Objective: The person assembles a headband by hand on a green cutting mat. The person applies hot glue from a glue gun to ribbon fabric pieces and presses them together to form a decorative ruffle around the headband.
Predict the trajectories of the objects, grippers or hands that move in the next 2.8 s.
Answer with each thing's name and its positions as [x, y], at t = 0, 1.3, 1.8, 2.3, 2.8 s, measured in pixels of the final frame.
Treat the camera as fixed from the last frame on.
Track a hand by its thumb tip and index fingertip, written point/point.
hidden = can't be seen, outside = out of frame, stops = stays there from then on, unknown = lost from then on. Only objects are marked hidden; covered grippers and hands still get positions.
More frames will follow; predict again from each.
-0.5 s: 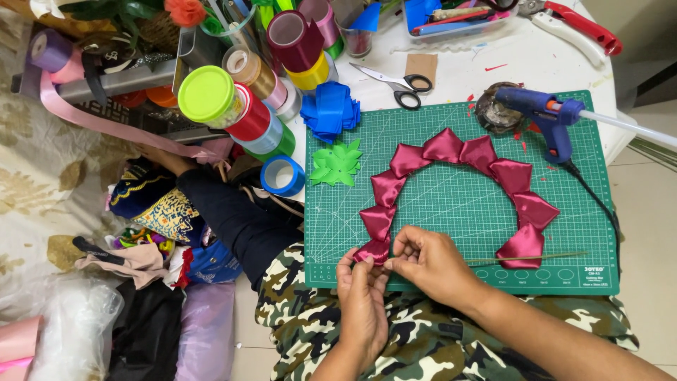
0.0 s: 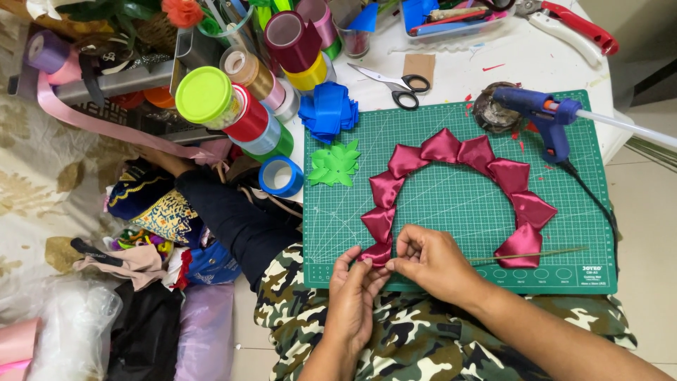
thin green wire stem: [495, 258] [493, 260] [495, 258] [496, 268] [496, 281]
left hand: [369, 260]/[360, 246] [375, 256]/[375, 246] [377, 257]/[389, 261] [384, 264]/[389, 265] [386, 269]/[387, 264]
right hand: [387, 264]/[401, 260] [395, 275]/[390, 267] [401, 278]/[396, 270] [403, 277]/[405, 274] [400, 278]/[402, 273]

